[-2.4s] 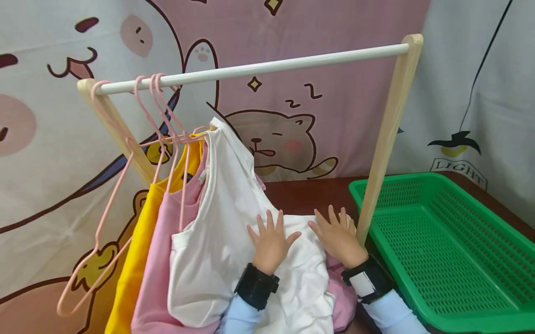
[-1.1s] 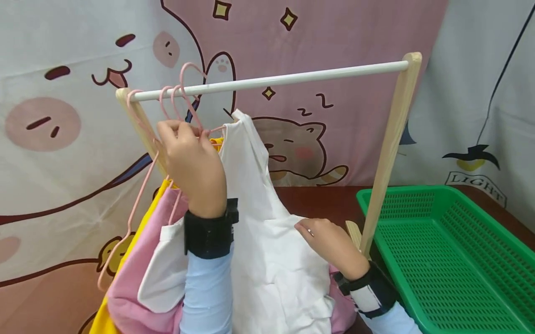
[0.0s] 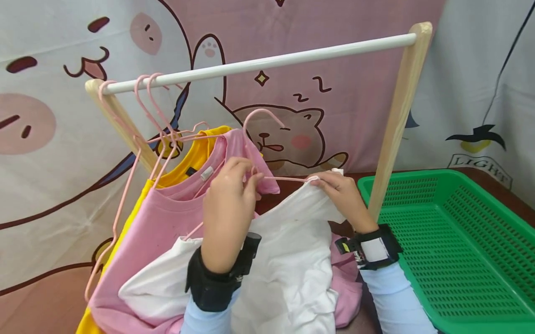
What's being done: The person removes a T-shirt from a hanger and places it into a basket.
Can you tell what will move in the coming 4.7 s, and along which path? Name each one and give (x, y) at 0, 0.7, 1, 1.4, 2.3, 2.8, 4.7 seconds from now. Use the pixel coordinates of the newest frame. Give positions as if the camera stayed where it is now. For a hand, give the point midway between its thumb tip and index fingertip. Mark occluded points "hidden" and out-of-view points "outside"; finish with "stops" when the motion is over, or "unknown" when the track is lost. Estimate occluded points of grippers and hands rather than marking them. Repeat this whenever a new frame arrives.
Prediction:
white T-shirt: (276, 262) (272, 252) (273, 257) (276, 266) (270, 270) hidden (292, 274)
pink wire hanger: (253, 187) (250, 178) (258, 175) (267, 176) (284, 170) (313, 157) (367, 131)
left hand: (259, 176) (253, 163) (258, 158) (270, 162) (223, 221) unknown
right hand: (311, 180) (344, 166) (330, 177) (316, 164) (319, 168) (328, 164) (281, 248)

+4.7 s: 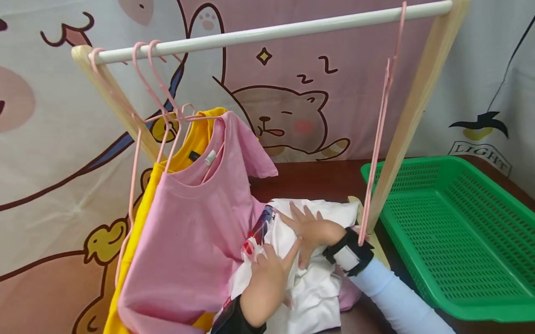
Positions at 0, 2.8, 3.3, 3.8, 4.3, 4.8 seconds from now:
white T-shirt: (299, 264) (484, 249) (473, 255) stops
pink T-shirt: (196, 232) (196, 232) (196, 232) (196, 232) (240, 247) (244, 239)
pink wire hanger: (180, 132) (180, 132) (180, 132) (180, 132) (178, 127) (195, 123)
left hand: (296, 275) (436, 236) (434, 238) (344, 204) (181, 114) (197, 108)

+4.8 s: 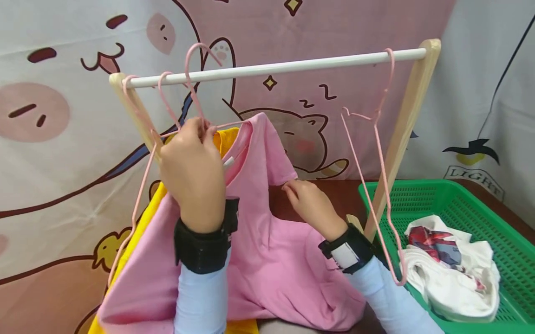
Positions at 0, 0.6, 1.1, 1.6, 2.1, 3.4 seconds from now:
pink T-shirt: (242, 246) (257, 261) (256, 257) (261, 259) (261, 269) hidden
pink wire hanger: (205, 139) (233, 187) (228, 188) (236, 179) (246, 188) hidden
left hand: (207, 127) (234, 178) (230, 180) (236, 172) (247, 181) unknown
right hand: (283, 191) (284, 177) (308, 161) (302, 167) (281, 170) unknown

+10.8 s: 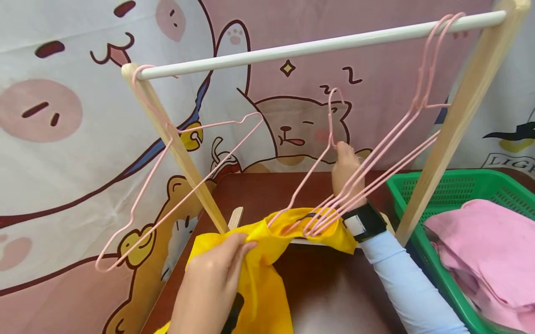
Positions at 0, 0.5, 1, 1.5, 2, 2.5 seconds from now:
yellow T-shirt: (255, 264) (282, 274) (288, 270) (276, 273) (277, 275) (283, 290)
pink wire hanger: (326, 167) (335, 169) (388, 145) (404, 135) stops
left hand: (254, 250) (294, 267) (300, 261) (255, 267) (259, 284) (267, 295)
right hand: (340, 146) (334, 122) (374, 104) (330, 166) (284, 277) (281, 290)

